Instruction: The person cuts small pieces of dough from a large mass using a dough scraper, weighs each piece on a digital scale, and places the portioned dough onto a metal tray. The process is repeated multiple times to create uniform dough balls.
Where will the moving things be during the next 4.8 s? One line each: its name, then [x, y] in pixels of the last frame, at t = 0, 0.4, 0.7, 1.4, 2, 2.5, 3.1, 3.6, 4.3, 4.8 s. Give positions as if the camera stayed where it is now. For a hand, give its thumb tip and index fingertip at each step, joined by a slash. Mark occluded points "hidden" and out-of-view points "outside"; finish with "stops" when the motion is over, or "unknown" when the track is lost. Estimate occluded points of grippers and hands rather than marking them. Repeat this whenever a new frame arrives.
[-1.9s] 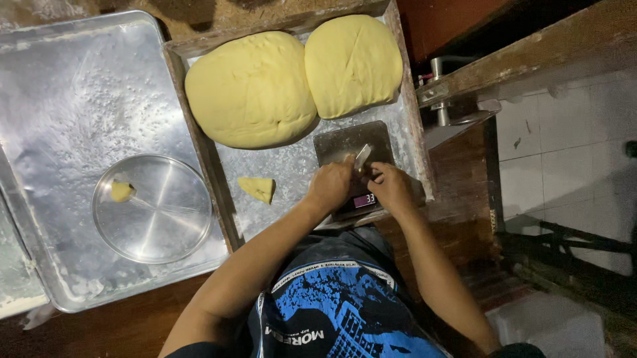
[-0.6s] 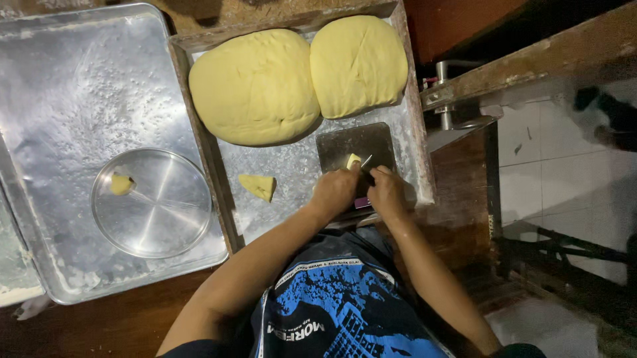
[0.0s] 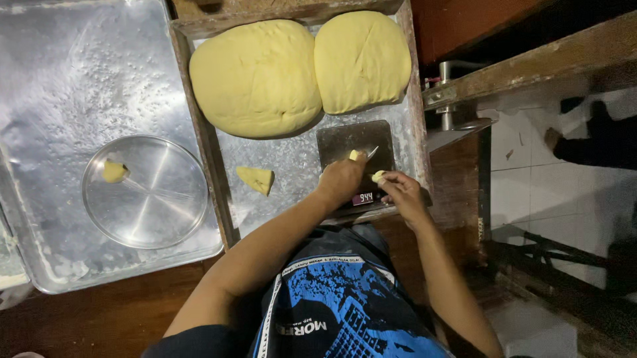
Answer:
white plastic dough scraper: [369, 155] [302, 164] [247, 180] [264, 160] [295, 162] [365, 159] [339, 165] [374, 156] [286, 183] [245, 180]
tiny yellow dough scrap: [378, 176] [384, 167] [311, 163] hidden hidden [277, 163] stops
left hand: [358, 167]/[361, 159] [308, 169]/[296, 155] [248, 183]/[239, 177] [269, 162]/[258, 159] [302, 169]/[291, 162] [353, 175]/[354, 163] [343, 174]/[330, 159] [363, 168]/[364, 157] [272, 183]/[269, 156] [216, 179]/[263, 175]
right hand: [380, 180]/[380, 177] [383, 163]/[394, 155] [306, 169]/[309, 158] [302, 198]/[298, 193] [365, 179]/[371, 161] [373, 179]/[369, 175] [370, 183]/[371, 175] [390, 176]/[384, 181] [295, 181]/[297, 169] [280, 187]/[280, 197]

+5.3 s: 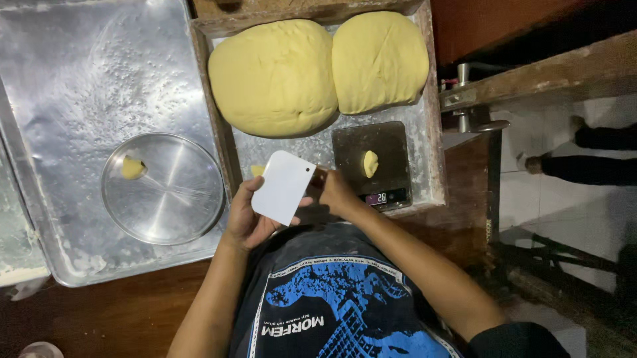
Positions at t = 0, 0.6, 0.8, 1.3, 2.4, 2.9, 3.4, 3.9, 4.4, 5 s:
white plastic dough scraper: [283, 187] [312, 192] [328, 178] [381, 174] [243, 191] [247, 172] [239, 184] [212, 184] [197, 217] [194, 260]
small yellow dough piece: [370, 164] [370, 164] [370, 164] [370, 164] [370, 164] [363, 160] [364, 148] [365, 143] [250, 139] [138, 169]
left hand: [261, 179]/[294, 177] [309, 207]/[291, 166] [325, 208]/[326, 163] [369, 179]/[366, 179] [248, 195]/[243, 203] [254, 174]/[248, 184] [246, 182]/[242, 193] [217, 182]/[216, 189] [196, 211]/[197, 213] [191, 258]/[191, 255]
right hand: [293, 195]/[305, 189] [310, 192]/[312, 196] [319, 188]/[317, 189] [380, 186]/[380, 186] [299, 179]/[294, 172] [367, 171]/[366, 169] [371, 143]/[363, 137] [363, 147]/[366, 126] [249, 153]/[245, 125] [150, 186]/[119, 152]

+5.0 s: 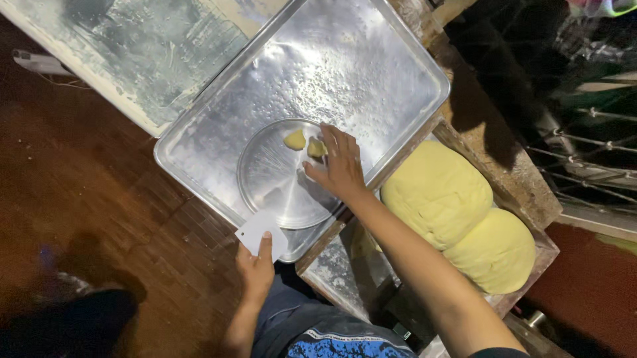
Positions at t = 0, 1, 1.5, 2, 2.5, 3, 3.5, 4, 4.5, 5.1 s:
white plastic dough scraper: [262, 237] [316, 200] [368, 239] [388, 259] [377, 252] [398, 261] [388, 262] [389, 259] [381, 251] [296, 254]
small yellow dough piece: [295, 140] [459, 294] [434, 318] [434, 318] [434, 318] [434, 317] [428, 309] [428, 309] [422, 305] [381, 260]
left hand: [266, 236]/[259, 229] [329, 205]/[320, 193] [377, 247]/[367, 243] [396, 270]/[382, 268] [382, 260]/[369, 260] [405, 270]/[394, 266] [398, 269]/[385, 267] [398, 266]/[383, 265] [390, 258]/[376, 256] [309, 258]/[297, 250]
right hand: [306, 165]/[322, 127] [451, 296]/[459, 282] [474, 328]/[486, 319] [399, 266]/[400, 250] [384, 255]/[385, 251] [431, 324]/[447, 309] [457, 331]/[466, 321] [449, 324]/[453, 315] [417, 319]/[424, 301] [387, 272]/[403, 249]

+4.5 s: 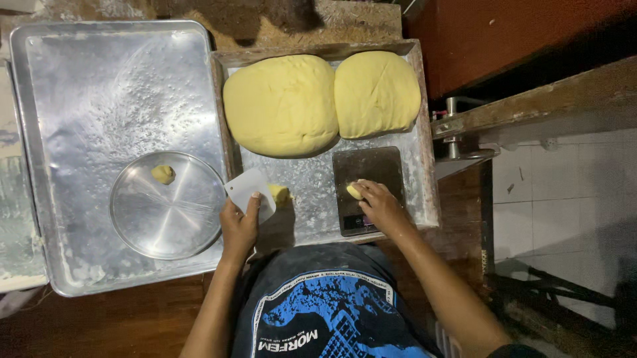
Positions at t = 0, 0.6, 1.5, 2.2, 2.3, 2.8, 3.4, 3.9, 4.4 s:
white plastic dough scraper: [250, 194] [200, 259] [172, 217] [277, 178] [280, 179] [282, 217] [267, 197] [262, 192] [271, 182]
small yellow dough piece: [354, 191] [289, 194] [188, 188] stops
small yellow dough piece: hidden hidden hidden hidden [293, 206] [365, 186] stops
left hand: [260, 192]/[254, 201] [207, 252]/[202, 255] [181, 215]/[183, 219] [270, 186]/[270, 170] [274, 193]/[271, 176] [287, 216]/[279, 219] [269, 198]/[263, 204] [266, 199]/[259, 200] [275, 190]/[263, 182]
right hand: [361, 204]/[351, 187] [296, 199]/[294, 171] [275, 188]/[277, 170] [291, 213]/[285, 200] [295, 211]/[288, 203] [375, 192]/[370, 178] [305, 203]/[294, 197] [276, 194]/[277, 191] [340, 190]/[338, 190]

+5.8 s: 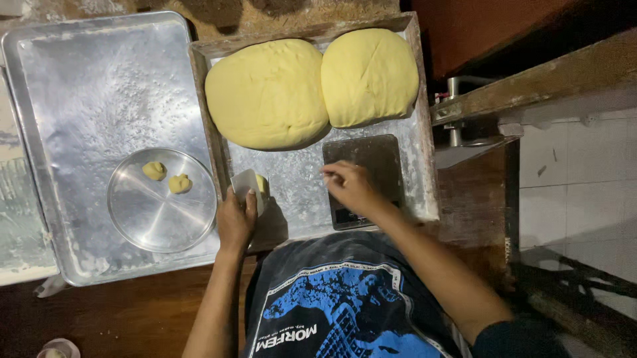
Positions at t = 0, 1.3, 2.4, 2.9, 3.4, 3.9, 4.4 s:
white plastic dough scraper: [248, 191] [274, 189] [269, 190] [257, 201] [140, 245] [103, 258] [105, 234]
small yellow dough piece: [358, 176] [358, 176] [364, 166] [355, 173] [202, 203] [164, 211] [184, 223]
left hand: [250, 193]/[240, 192] [278, 199]/[265, 187] [273, 199]/[261, 189] [260, 209]/[251, 200] [139, 246]/[143, 247] [102, 256]/[104, 256] [105, 233]/[107, 234]
right hand: [328, 180]/[320, 172] [361, 178]/[360, 175] [372, 162]/[366, 155] [360, 171]/[354, 160] [199, 197]/[198, 193] [155, 223]/[155, 211] [175, 233]/[179, 218]

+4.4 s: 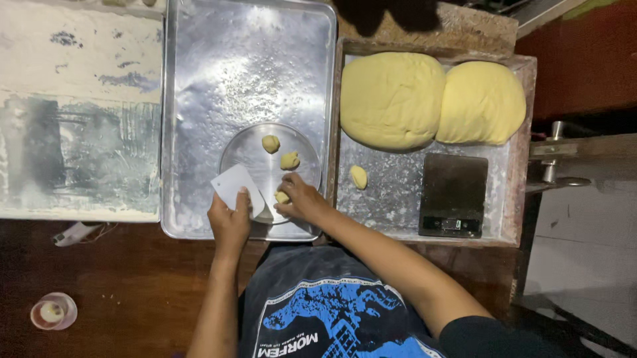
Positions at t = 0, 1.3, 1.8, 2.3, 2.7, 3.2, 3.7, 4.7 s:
white plastic dough scraper: [238, 190] [260, 183] [317, 186] [361, 195] [420, 188] [418, 185] [394, 187] [227, 202]
yellow dough wedge: [358, 177] [358, 178] [445, 184] [461, 185] [461, 185] [460, 175] [454, 170] [346, 157]
left hand: [241, 188]/[236, 190] [268, 181]/[261, 186] [320, 184]/[312, 187] [369, 194]/[358, 198] [427, 184]/[416, 191] [427, 185]/[414, 192] [401, 185]/[390, 190] [230, 197]/[227, 197]
right hand: [277, 204]/[279, 191] [356, 183]/[352, 171] [439, 190]/[443, 174] [500, 179]/[508, 161] [487, 194]/[486, 180] [461, 189]/[458, 181] [463, 168]/[463, 164] [344, 168]/[350, 148]

